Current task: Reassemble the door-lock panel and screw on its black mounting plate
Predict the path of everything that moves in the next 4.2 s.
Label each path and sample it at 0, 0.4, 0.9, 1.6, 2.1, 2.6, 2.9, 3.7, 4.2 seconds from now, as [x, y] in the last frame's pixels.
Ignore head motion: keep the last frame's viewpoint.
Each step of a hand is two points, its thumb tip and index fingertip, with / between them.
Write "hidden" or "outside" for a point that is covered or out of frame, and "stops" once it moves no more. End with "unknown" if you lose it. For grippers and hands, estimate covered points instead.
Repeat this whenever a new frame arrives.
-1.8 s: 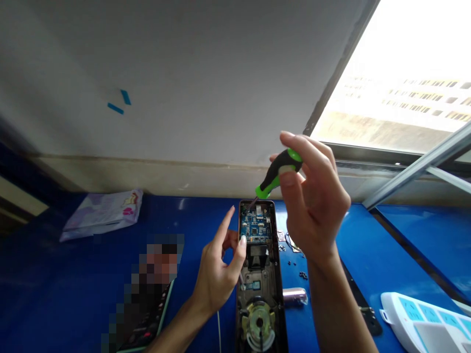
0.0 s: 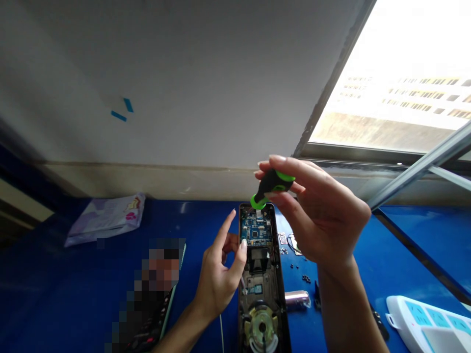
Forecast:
green and black screwdriver: [268, 187] [262, 194] [257, 200] [341, 205] [312, 213] [304, 214] [307, 214] [349, 202] [323, 197]
tiny dark screw: hidden hidden hidden hidden hidden hidden hidden [315, 264] [266, 260]
left hand: [242, 242]/[234, 212] [239, 242]/[235, 214] [239, 243]/[237, 218] [239, 238]/[236, 212] [288, 260]/[294, 253] [289, 259]/[292, 254] [290, 259]/[292, 253] [274, 267]/[280, 250] [264, 259]/[268, 262]
right hand: [270, 192]/[268, 157] [262, 201]/[255, 165] [254, 213]/[240, 176] [324, 219]/[355, 176] [304, 216]/[305, 203] [297, 215]/[299, 203] [299, 215]/[303, 203] [340, 189]/[350, 172] [324, 179]/[337, 162]

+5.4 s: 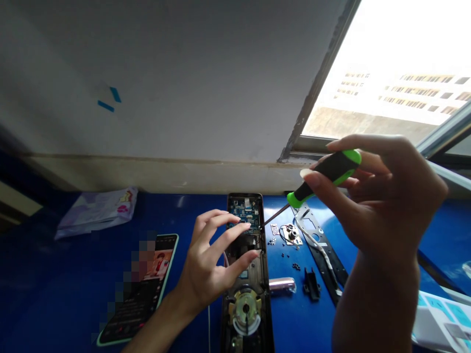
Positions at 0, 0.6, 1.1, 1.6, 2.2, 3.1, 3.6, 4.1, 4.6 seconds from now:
green and black screwdriver: [316, 180] [298, 190] [297, 193] [283, 196] [280, 197] [282, 193] [280, 188] [277, 190] [278, 197]
right hand: [300, 179]/[326, 155] [280, 192]/[295, 172] [281, 194]/[295, 175] [287, 198]/[274, 172] [288, 199]/[279, 173] [278, 193]/[279, 166] [289, 185]/[280, 156] [289, 189]/[273, 163] [279, 196]/[277, 173]

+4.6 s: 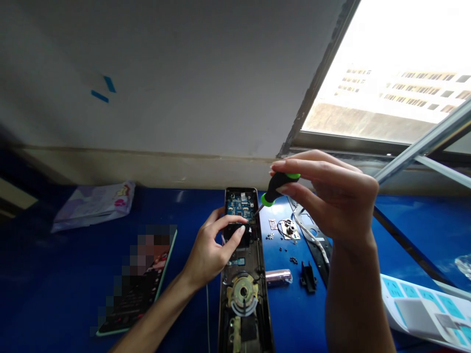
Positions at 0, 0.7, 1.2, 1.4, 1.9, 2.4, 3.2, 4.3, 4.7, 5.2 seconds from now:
green and black screwdriver: [276, 189] [279, 187] [288, 194] [296, 186] [323, 182] [292, 198] [292, 198] [309, 181] [314, 181] [310, 182]
tiny dark screw: hidden hidden hidden hidden hidden hidden [288, 240] [253, 241] stops
left hand: [242, 228]/[247, 225] [242, 229]/[246, 227] [242, 229]/[247, 225] [243, 231]/[247, 227] [244, 234]/[247, 219] [263, 246]/[272, 236] [258, 242]/[266, 232] [253, 245]/[252, 243] [250, 243]/[252, 246] [249, 242]/[251, 245]
right hand: [277, 189]/[275, 164] [286, 189]/[273, 161] [279, 201]/[280, 175] [287, 196]/[291, 162] [315, 189]/[332, 147] [283, 199]/[283, 187] [284, 197]/[282, 187] [309, 173]/[319, 141] [313, 173]/[324, 140] [299, 183]/[321, 140]

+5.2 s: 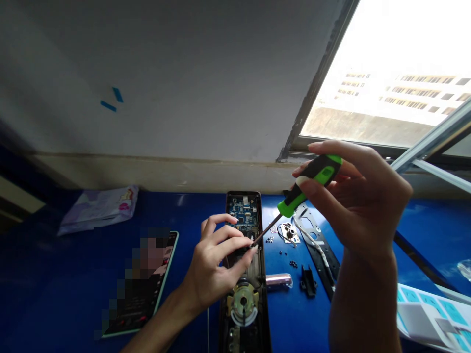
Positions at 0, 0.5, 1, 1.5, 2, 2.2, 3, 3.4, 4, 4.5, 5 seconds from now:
green and black screwdriver: [304, 188] [299, 195] [290, 190] [306, 169] [288, 163] [283, 165] [283, 167] stops
tiny dark screw: [251, 245] [250, 246] [247, 246] [263, 209] hidden hidden hidden hidden hidden hidden hidden
left hand: [249, 245]/[251, 248] [249, 244]/[250, 248] [247, 242]/[248, 247] [244, 237]/[243, 213] [242, 233]/[244, 208] [242, 233]/[246, 210] [243, 233]/[243, 210] stops
right hand: [295, 188]/[313, 150] [283, 200]/[304, 153] [273, 209]/[287, 149] [290, 187]/[321, 132] [277, 180]/[293, 132] [272, 180]/[283, 136] [298, 166]/[294, 133] [298, 170]/[294, 136] [290, 169]/[290, 135] [293, 171]/[279, 136] [288, 172]/[285, 145]

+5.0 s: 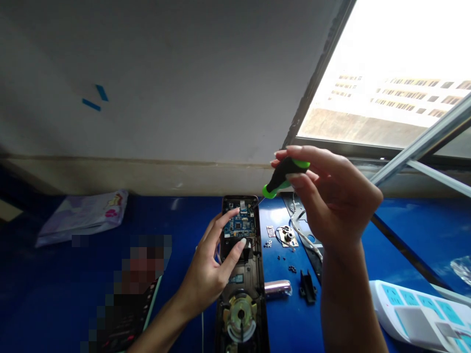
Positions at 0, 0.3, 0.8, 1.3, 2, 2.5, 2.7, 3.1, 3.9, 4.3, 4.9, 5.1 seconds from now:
green and black screwdriver: [282, 177] [281, 175] [280, 185] [282, 188] [320, 206] [282, 209] [275, 210] [291, 201] [308, 184] [296, 203] [290, 214] [296, 208]
tiny dark screw: hidden hidden hidden hidden hidden hidden hidden [280, 250] [248, 252] [248, 259] [242, 269] [241, 266]
left hand: [240, 240]/[237, 213] [240, 240]/[237, 213] [240, 240]/[237, 213] [239, 240]/[237, 213] [246, 248]/[256, 228] [253, 257]/[266, 246] [252, 257]/[266, 248] [246, 254]/[257, 241] [247, 252]/[255, 253] [249, 258]/[251, 264] [248, 264]/[246, 272] [248, 260]/[246, 270]
right hand: [288, 179]/[286, 151] [297, 177]/[281, 145] [284, 192]/[281, 156] [275, 199]/[274, 170] [303, 205]/[307, 178] [272, 212]/[276, 201] [267, 214]/[269, 202] [282, 202]/[282, 187] [307, 172]/[320, 155] [290, 207]/[297, 165] [287, 222]/[294, 158] [283, 220]/[300, 162]

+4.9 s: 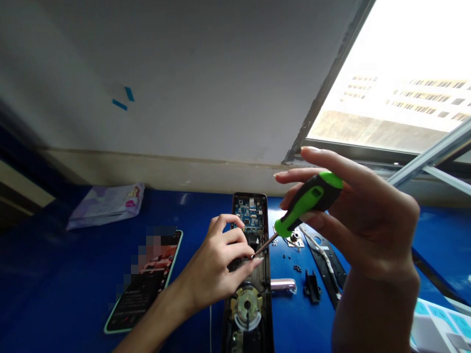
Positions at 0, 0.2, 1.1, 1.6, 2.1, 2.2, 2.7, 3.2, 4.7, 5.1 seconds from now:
green and black screwdriver: [302, 204] [308, 199] [281, 188] [263, 194] [246, 196] [247, 195] [246, 204] [255, 197] [233, 202] [226, 204]
left hand: [256, 256]/[254, 263] [256, 252]/[254, 261] [243, 236]/[243, 220] [242, 235]/[240, 221] [235, 231]/[233, 207] [235, 232]/[232, 208] [236, 233]/[233, 210] [236, 233]/[233, 211] [236, 234]/[238, 215] [236, 234]/[237, 215]
right hand: [298, 213]/[310, 153] [295, 211]/[315, 157] [266, 200]/[284, 156] [248, 205]/[251, 173] [260, 200]/[232, 167] [249, 201]/[233, 176] [231, 205]/[227, 185] [235, 196]/[244, 177] [240, 217]/[208, 179] [234, 214]/[204, 182]

